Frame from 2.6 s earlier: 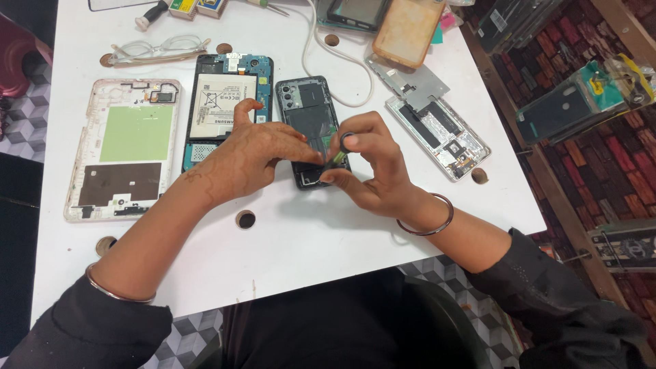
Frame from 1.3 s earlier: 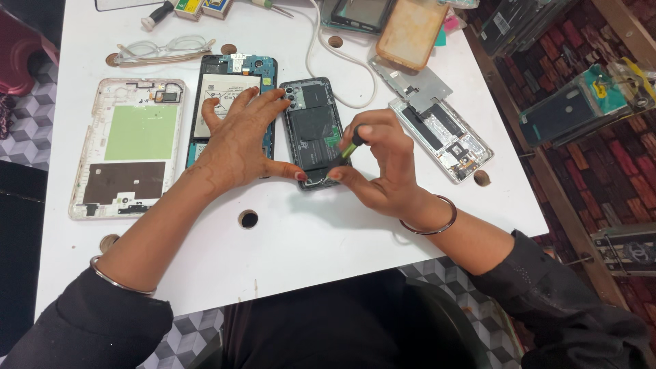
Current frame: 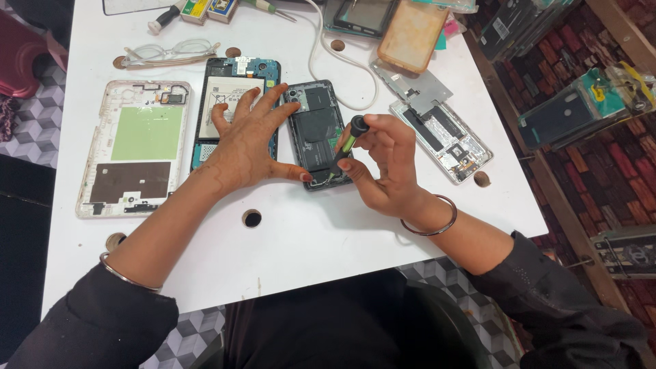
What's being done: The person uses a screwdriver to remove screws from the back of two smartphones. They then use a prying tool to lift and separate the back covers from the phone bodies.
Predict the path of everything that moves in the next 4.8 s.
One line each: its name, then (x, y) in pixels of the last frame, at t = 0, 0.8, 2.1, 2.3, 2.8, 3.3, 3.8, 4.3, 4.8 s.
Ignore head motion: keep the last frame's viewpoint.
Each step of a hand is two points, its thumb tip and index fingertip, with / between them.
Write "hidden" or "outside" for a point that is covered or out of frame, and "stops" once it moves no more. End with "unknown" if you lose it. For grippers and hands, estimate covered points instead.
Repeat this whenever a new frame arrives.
green and black screwdriver: (346, 147) (339, 164) (344, 154) (349, 149) (348, 151) (343, 160) (342, 164) (347, 160) (346, 153)
left hand: (309, 191)/(294, 108) (310, 192)/(292, 110) (315, 195)/(292, 108) (316, 194)/(292, 108) (315, 195)/(292, 109) (314, 195)/(291, 108) (316, 195)/(292, 107) (310, 202)/(293, 107) (303, 204)/(291, 106)
right hand: (343, 160)/(368, 120) (330, 184)/(351, 148) (344, 162)/(359, 127) (349, 158)/(367, 123) (348, 160)/(360, 128) (341, 168)/(351, 140) (334, 178)/(350, 147) (343, 174)/(360, 139) (345, 162)/(356, 126)

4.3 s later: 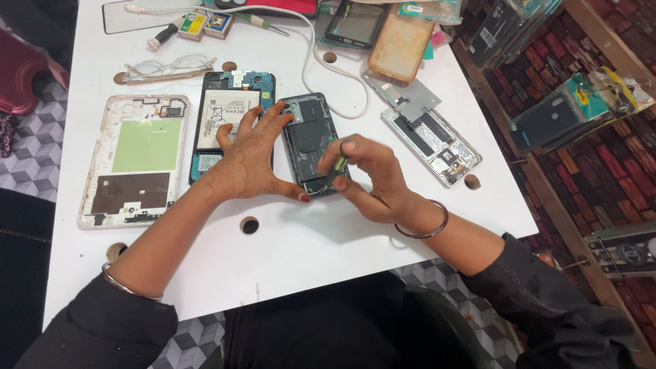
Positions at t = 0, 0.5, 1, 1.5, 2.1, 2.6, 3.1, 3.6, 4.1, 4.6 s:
green and black screwdriver: (338, 167) (338, 161) (333, 167) (335, 170) (334, 166) (337, 159) (351, 155) (346, 156) (343, 151) (341, 156)
dark gray smartphone with exposed back: (313, 146) (313, 145) (314, 145) (313, 145) (314, 145) (314, 146) (327, 154) (331, 157) (336, 161) (334, 162)
left hand: (306, 209)/(287, 118) (299, 211)/(285, 118) (299, 213)/(285, 118) (299, 214)/(285, 118) (299, 214)/(286, 119) (300, 214)/(286, 120) (300, 213)/(297, 131) (314, 202)/(301, 132) (316, 205)/(306, 135) (315, 204)/(307, 135)
right hand: (336, 181)/(348, 146) (337, 170)/(345, 134) (332, 176)/(341, 149) (323, 189)/(340, 154) (325, 188)/(340, 145) (338, 170)/(346, 135) (351, 162)/(355, 117) (347, 164)/(345, 118) (342, 160)/(342, 105) (340, 167)/(355, 123)

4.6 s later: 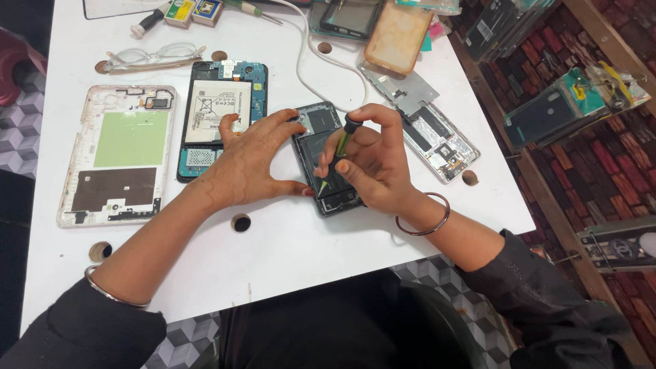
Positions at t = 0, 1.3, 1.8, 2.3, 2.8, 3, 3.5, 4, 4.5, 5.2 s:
green and black screwdriver: (338, 155) (320, 178) (325, 169) (326, 166) (328, 166) (328, 164) (330, 160) (330, 157) (330, 162) (332, 162)
left hand: (310, 202)/(302, 131) (306, 200)/(300, 131) (310, 204)/(301, 132) (312, 209)/(305, 135) (311, 210)/(305, 135) (310, 210)/(305, 135) (310, 211)/(305, 136) (305, 210)/(312, 176) (315, 227)/(315, 196) (315, 228)/(311, 198)
right hand: (337, 165)/(353, 120) (328, 189)/(321, 154) (332, 186)/(330, 145) (332, 187)/(333, 142) (333, 184)/(336, 143) (329, 181)/(341, 134) (333, 175)/(342, 121) (332, 171)/(343, 110) (327, 182)/(347, 120) (336, 172)/(341, 134)

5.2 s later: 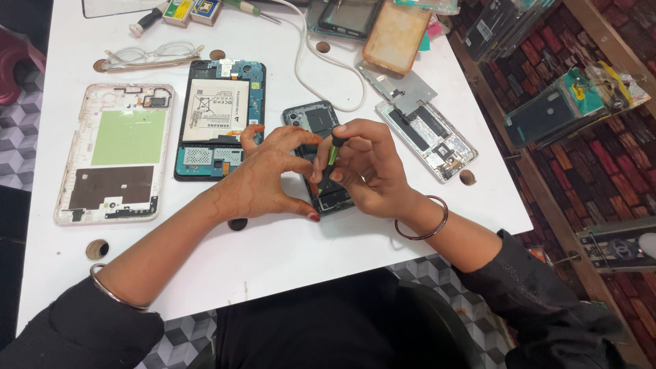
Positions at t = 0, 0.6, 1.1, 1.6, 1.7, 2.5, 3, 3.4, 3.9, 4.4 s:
left hand: (313, 227)/(309, 197) (300, 223)/(286, 197) (299, 200)/(282, 211) (305, 206)/(284, 217) (305, 206)/(284, 218) (307, 203)/(283, 217) (308, 203)/(285, 216) stops
right hand: (335, 171)/(339, 133) (326, 189)/(333, 150) (325, 188)/(334, 148) (328, 183)/(339, 147) (323, 182)/(346, 138) (332, 173)/(343, 139) (329, 177)/(344, 139) (325, 193)/(333, 154) (318, 191)/(331, 150) (334, 174)/(340, 139)

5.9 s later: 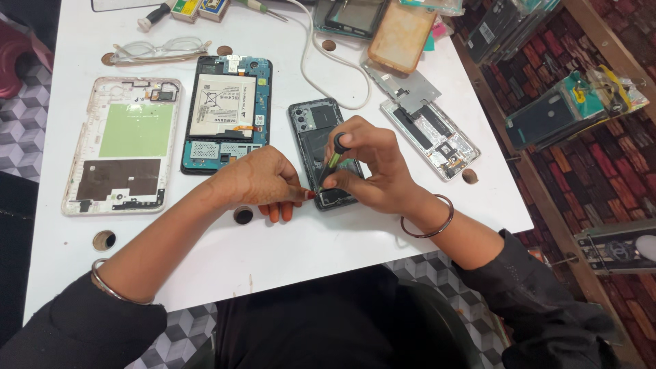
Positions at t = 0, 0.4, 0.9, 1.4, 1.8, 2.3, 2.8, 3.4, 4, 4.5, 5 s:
left hand: (310, 197)/(293, 209) (309, 201)/(292, 210) (311, 213)/(293, 211) (309, 213)/(294, 211) (308, 213)/(294, 210) (309, 217)/(292, 210) (309, 217)/(292, 210) (330, 213)/(281, 213) (330, 219)/(322, 169) (329, 225)/(337, 143) (325, 224)/(321, 173)
right hand: (325, 184)/(344, 141) (334, 175)/(338, 136) (337, 169)/(348, 132) (336, 168)/(346, 131) (335, 169)/(345, 131) (334, 169)/(345, 132) (333, 170)/(344, 132) (333, 174)/(336, 133) (332, 183)/(339, 143) (335, 179)/(342, 127) (329, 189)/(337, 139)

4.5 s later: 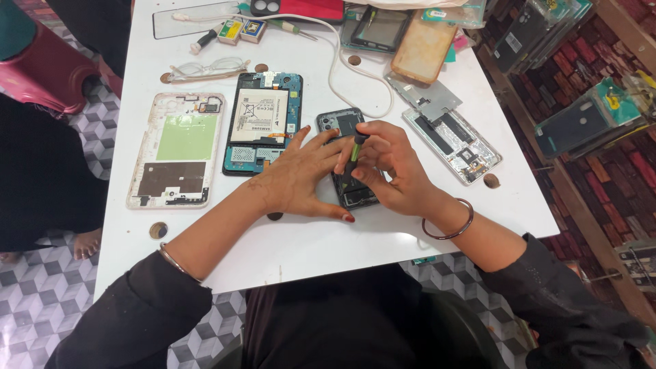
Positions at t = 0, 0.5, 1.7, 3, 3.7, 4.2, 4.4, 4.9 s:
green and black screwdriver: (353, 157) (353, 164) (344, 170) (365, 153) (368, 146) (355, 142) (355, 141) (360, 149)
left hand: (350, 222)/(357, 146) (346, 220)/(343, 173) (338, 226)/(327, 185) (330, 213)/(333, 195) (322, 189)/(321, 186) (306, 171)/(304, 170) (306, 171)/(304, 169) (294, 143)/(299, 120)
right hand: (355, 177)/(361, 129) (350, 187)/(356, 139) (340, 196)/(348, 144) (358, 175)/(385, 119) (360, 165)/(392, 108) (352, 160)/(367, 110) (350, 158)/(366, 112) (352, 164)/(350, 121)

